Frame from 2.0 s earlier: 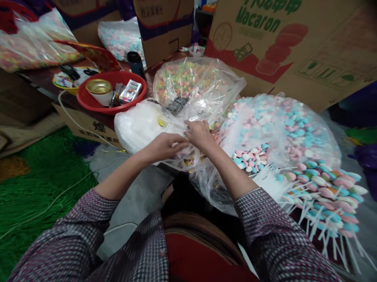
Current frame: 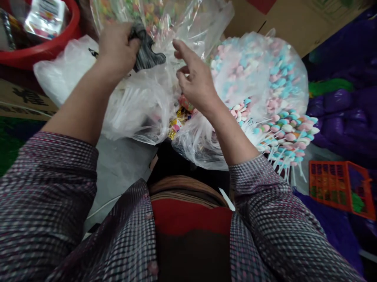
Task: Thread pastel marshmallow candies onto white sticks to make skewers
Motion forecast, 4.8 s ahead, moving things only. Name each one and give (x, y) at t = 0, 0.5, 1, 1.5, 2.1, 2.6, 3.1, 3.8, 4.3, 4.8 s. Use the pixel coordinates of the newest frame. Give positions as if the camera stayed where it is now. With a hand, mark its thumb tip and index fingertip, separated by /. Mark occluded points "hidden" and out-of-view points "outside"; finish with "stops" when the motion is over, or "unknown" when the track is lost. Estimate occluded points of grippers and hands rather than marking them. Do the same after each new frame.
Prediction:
dark striped cloth: (145, 49) (134, 45) stops
clear bag of pastel marshmallows: (254, 90) (255, 90) (258, 94) (259, 97) (263, 97) (257, 96) (260, 86) (258, 87) (258, 90) (259, 91)
left hand: (141, 35)/(138, 33) (192, 151)/(197, 136) (196, 152)/(196, 141) (199, 147)/(197, 149) (197, 150)/(205, 146) (207, 148)/(206, 150) (228, 139)/(234, 139) (216, 130)/(219, 133) (221, 126)/(225, 128) (220, 124)/(222, 126)
right hand: (182, 75)/(168, 52) (197, 132)/(189, 132) (210, 157)/(202, 147) (224, 156)/(215, 150) (239, 146)/(231, 148) (239, 136)/(230, 129) (229, 150)/(231, 136) (228, 148)/(223, 135) (224, 141)/(219, 131) (216, 136)/(206, 132)

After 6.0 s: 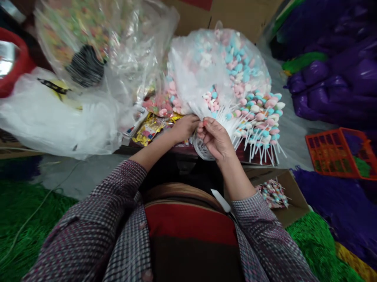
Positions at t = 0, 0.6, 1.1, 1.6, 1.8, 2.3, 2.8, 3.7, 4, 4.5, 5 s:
clear printed candy wrapper: (189, 141) (189, 141) (189, 141) (188, 139) (192, 136) (207, 132) (209, 135) (224, 143) (239, 134) (269, 142) (253, 124)
small orange gummy candy: (204, 124) (169, 75) hidden hidden hidden hidden hidden hidden hidden hidden hidden
right hand: (203, 122)/(203, 122) (166, 78)/(160, 78) (175, 86)/(164, 83) (199, 135)/(194, 128) (201, 134)/(197, 127) (205, 126)/(204, 133) (208, 134)/(204, 132) (208, 141)/(205, 138) (211, 142)/(208, 131) (255, 113)/(246, 109) (271, 108)/(272, 99)

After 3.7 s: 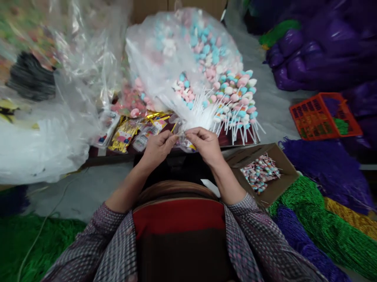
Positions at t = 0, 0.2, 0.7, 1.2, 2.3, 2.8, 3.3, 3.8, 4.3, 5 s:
clear printed candy wrapper: (183, 137) (184, 129) (190, 128) (182, 117) (179, 138) (185, 135) (185, 136) (181, 136) (167, 131) (172, 135)
pastel marshmallow skewer: hidden hidden hidden (245, 77) (193, 132) (201, 112) (193, 122) (185, 123) (195, 138) (198, 139)
left hand: (180, 136)/(173, 146) (182, 135)/(177, 141) (188, 120)/(179, 131) (175, 115)/(169, 124) (170, 130)/(172, 132) (174, 133)/(178, 136) (184, 135)/(180, 137) (174, 124)/(171, 132) (158, 115)/(159, 129) (167, 121)/(163, 129)
right hand: (184, 135)/(183, 132) (187, 136)/(183, 125) (225, 97)/(218, 95) (242, 89)/(242, 79) (212, 147)/(207, 142) (194, 136)/(194, 133) (189, 143)/(189, 142) (188, 144)/(188, 137) (212, 150)/(212, 151) (220, 148)/(216, 149)

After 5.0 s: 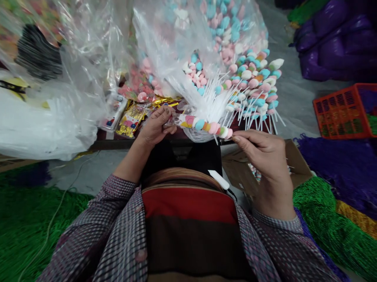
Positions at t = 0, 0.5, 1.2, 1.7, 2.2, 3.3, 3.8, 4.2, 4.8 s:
clear printed candy wrapper: (180, 121) (181, 125) (187, 118) (196, 115) (188, 86) (172, 109) (168, 112) (182, 125) (174, 117)
pastel marshmallow skewer: (207, 127) (206, 132) (202, 127) (201, 121) (198, 109) (172, 109) (168, 112) (181, 123) (172, 116)
left hand: (175, 105)/(171, 115) (178, 105)/(174, 117) (160, 100)/(187, 101) (190, 99)/(194, 100) (187, 110)/(198, 98) (172, 73)/(178, 80) (149, 74)/(161, 67) (180, 91)/(185, 90) (163, 87)/(165, 76)
right hand: (231, 138)/(226, 139) (227, 138)/(224, 140) (215, 141)/(211, 139) (210, 137)/(207, 134) (204, 135)/(198, 137) (190, 140)/(183, 145) (194, 139)/(186, 142) (188, 137)/(192, 148) (183, 138)/(176, 136)

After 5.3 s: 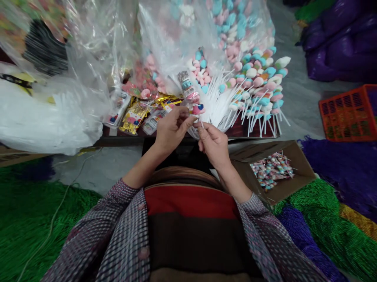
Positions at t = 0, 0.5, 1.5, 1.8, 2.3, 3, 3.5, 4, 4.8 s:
clear printed candy wrapper: (191, 96) (190, 95) (187, 101) (183, 98) (175, 109) (178, 109) (187, 108) (188, 105) (193, 110)
pastel marshmallow skewer: (192, 99) (191, 98) (187, 101) (182, 97) (174, 108) (178, 109) (188, 109) (188, 106) (193, 110)
left hand: (196, 118)/(190, 112) (190, 116)/(190, 115) (183, 117)/(185, 121) (186, 122)/(187, 129) (164, 87)/(159, 76) (183, 101)/(189, 103) (191, 127)/(195, 108) (193, 125)/(191, 104) (191, 124)/(190, 111)
right hand: (197, 126)/(190, 125) (196, 129)/(190, 121) (196, 130)/(192, 119) (191, 125)/(188, 117) (189, 128)/(183, 134) (189, 130)/(185, 136) (195, 124)/(194, 119) (197, 123)/(191, 122) (194, 128)/(189, 128)

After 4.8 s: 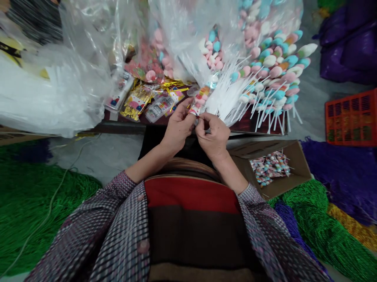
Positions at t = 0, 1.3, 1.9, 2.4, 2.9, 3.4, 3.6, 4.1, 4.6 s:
clear printed candy wrapper: (201, 98) (199, 120) (204, 110) (206, 112) (197, 120) (193, 120) (195, 122) (197, 120) (202, 123)
pastel marshmallow skewer: (201, 98) (207, 123) (208, 116) (209, 123) (195, 126) (188, 128) (190, 127) (195, 121) (199, 123)
gold twist tie: hidden hidden hidden (190, 102) (196, 107) (200, 118) (202, 124) (203, 124) (207, 128)
left hand: (198, 114)/(198, 99) (191, 117)/(195, 104) (199, 111)/(194, 114) (174, 83)/(177, 80) (200, 114)/(208, 101) (198, 125)/(204, 97) (198, 128)/(204, 97) (201, 129)/(201, 98) (203, 134)/(206, 102)
right hand: (200, 119)/(195, 118) (205, 125)/(201, 116) (206, 120)/(205, 111) (212, 118)/(204, 120) (204, 118)/(200, 122) (208, 120)/(200, 116) (205, 128)/(203, 127) (201, 130)/(204, 130) (208, 128)/(208, 129)

